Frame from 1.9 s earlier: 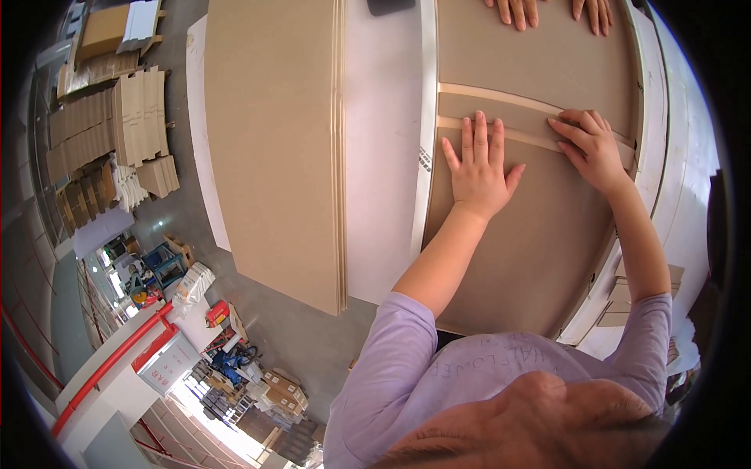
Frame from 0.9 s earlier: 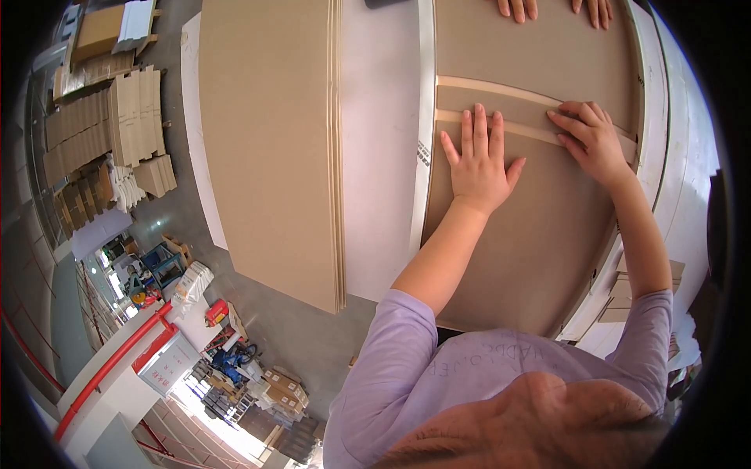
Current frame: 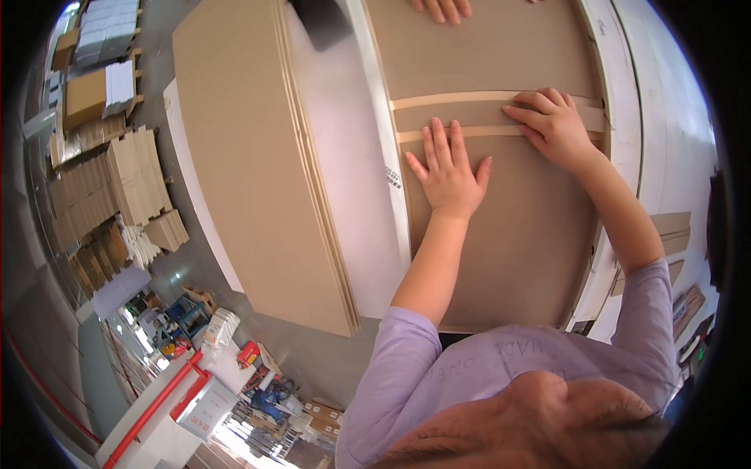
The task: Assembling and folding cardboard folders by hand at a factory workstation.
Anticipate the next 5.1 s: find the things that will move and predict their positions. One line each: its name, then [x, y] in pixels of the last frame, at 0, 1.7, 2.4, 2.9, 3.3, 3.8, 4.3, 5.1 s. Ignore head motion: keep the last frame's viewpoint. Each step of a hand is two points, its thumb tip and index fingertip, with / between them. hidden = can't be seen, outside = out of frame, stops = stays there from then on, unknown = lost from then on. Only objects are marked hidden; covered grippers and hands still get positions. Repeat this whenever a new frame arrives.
brown cardboard folder cover: [493, 115] [493, 115] [493, 115] [493, 115] [493, 115] [493, 115] [503, 97] [510, 98]
left hand: [485, 160]/[451, 124] [475, 159]/[441, 126] [476, 160]/[444, 124] [505, 146]/[484, 107] [492, 139]/[463, 99] [417, 266]/[396, 236] [419, 247]/[406, 227] [436, 250]/[415, 232]
right hand: [530, 127]/[512, 109] [517, 133]/[504, 118] [535, 146]/[528, 118] [536, 149]/[551, 109] [535, 149]/[552, 112] [570, 291]/[595, 268] [574, 269]/[592, 250] [567, 267]/[586, 248]

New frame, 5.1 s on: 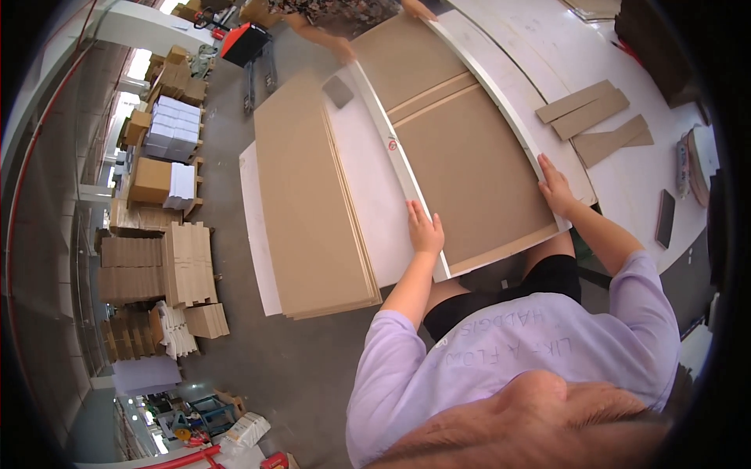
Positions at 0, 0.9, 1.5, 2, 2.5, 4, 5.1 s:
brown cardboard folder cover: [437, 100] [437, 105] [438, 105] [439, 104] [444, 101] [419, 101] [408, 85]
left hand: [434, 216]/[413, 201] [452, 273]/[440, 246] [432, 268]/[431, 246] [386, 227]/[380, 223] [375, 220]/[365, 217] [328, 150]/[320, 151] [368, 117]/[356, 123]
right hand: [542, 185]/[541, 156] [517, 250]/[511, 235] [517, 235]/[519, 229] [568, 158]/[569, 151] [571, 140]/[577, 137] [479, 121]/[452, 108] [438, 79]/[428, 68]

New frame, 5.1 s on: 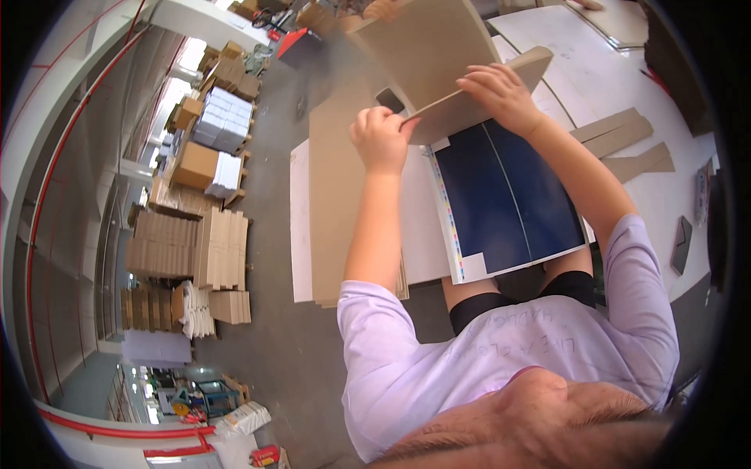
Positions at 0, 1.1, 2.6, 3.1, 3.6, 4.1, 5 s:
brown cardboard folder cover: [452, 100] [478, 113] [480, 125] [459, 107] [342, 198] [345, 194] [348, 197]
left hand: [415, 122]/[404, 125] [479, 147]/[473, 140] [495, 225]/[501, 205] [447, 226]/[445, 207] [352, 293]/[354, 286] [362, 281]/[360, 278] [393, 268]/[370, 259]
right hand: [475, 94]/[467, 85] [489, 152]/[480, 137] [604, 214]/[613, 185] [605, 220]/[608, 199] [607, 213]/[609, 194] [609, 215]/[611, 196] [606, 223]/[611, 203]

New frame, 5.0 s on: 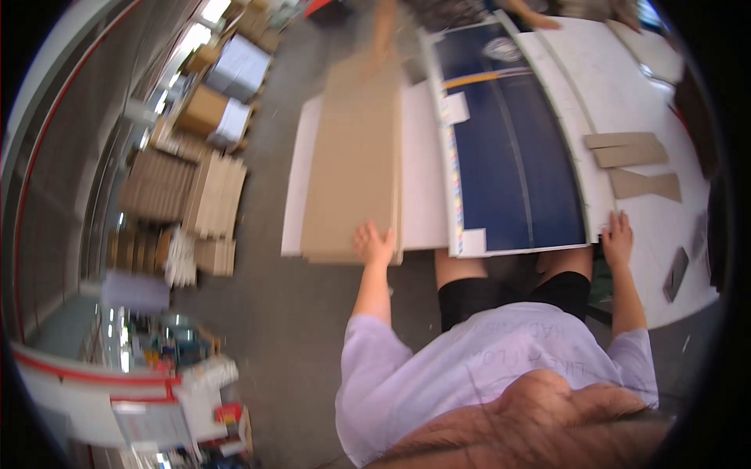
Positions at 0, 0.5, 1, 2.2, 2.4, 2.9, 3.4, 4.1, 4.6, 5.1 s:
brown cardboard folder cover: hidden hidden hidden [574, 67] [568, 68] [551, 60] [494, 96] [496, 96] [491, 103] [495, 105]
left hand: [389, 232]/[367, 220] [430, 218]/[420, 204] [431, 219]/[423, 208] [419, 214]/[413, 204] [458, 173]/[454, 165] [550, 133]/[546, 128] [419, 204]/[423, 191] [447, 226]/[449, 220] [456, 230]/[454, 220] [465, 232]/[455, 227]
right hand: [608, 230]/[615, 212] [599, 230]/[608, 213] [600, 231]/[610, 213] [653, 193]/[640, 176] [642, 179]/[637, 174] [653, 161]/[651, 160] [571, 199]/[568, 187] [583, 201]/[583, 174] [585, 209]/[578, 197] [582, 220]/[583, 214]

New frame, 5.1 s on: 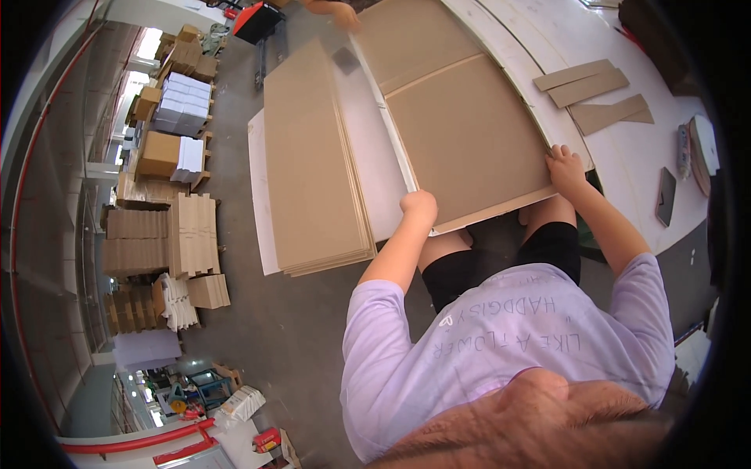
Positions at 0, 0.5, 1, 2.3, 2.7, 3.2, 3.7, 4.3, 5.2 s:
left hand: [434, 209]/[423, 207] [456, 179]/[440, 157] unknown
right hand: [553, 167]/[552, 161] [525, 120]/[528, 115] [489, 54]/[487, 47] [487, 120]/[489, 97] [524, 193]/[525, 161] [541, 149]/[541, 120] [547, 152]/[543, 122] [524, 160]/[529, 130] [508, 212]/[510, 208]

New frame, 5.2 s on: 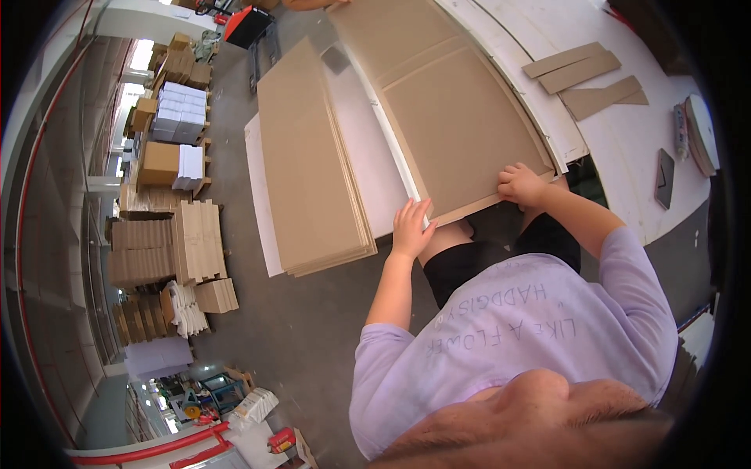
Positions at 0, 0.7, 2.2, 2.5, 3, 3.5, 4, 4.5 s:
brown cardboard folder cover: [422, 63] [421, 63] [409, 55] [405, 60] [385, 36] [386, 28] [387, 29] [400, 25]
left hand: [433, 222]/[425, 199] [421, 214]/[419, 194] [350, 142]/[345, 145] [344, 135]/[341, 135] [307, 95]/[305, 92] [335, 74]/[330, 71] [347, 46]/[335, 47] [351, 52]/[341, 51]
right hand: [505, 199]/[506, 196] [498, 177]/[499, 171] [558, 64]/[560, 67] [546, 50]/[548, 48] [381, 67]/[355, 55] [351, 53]/[352, 43] [385, 28]/[379, 18] outside

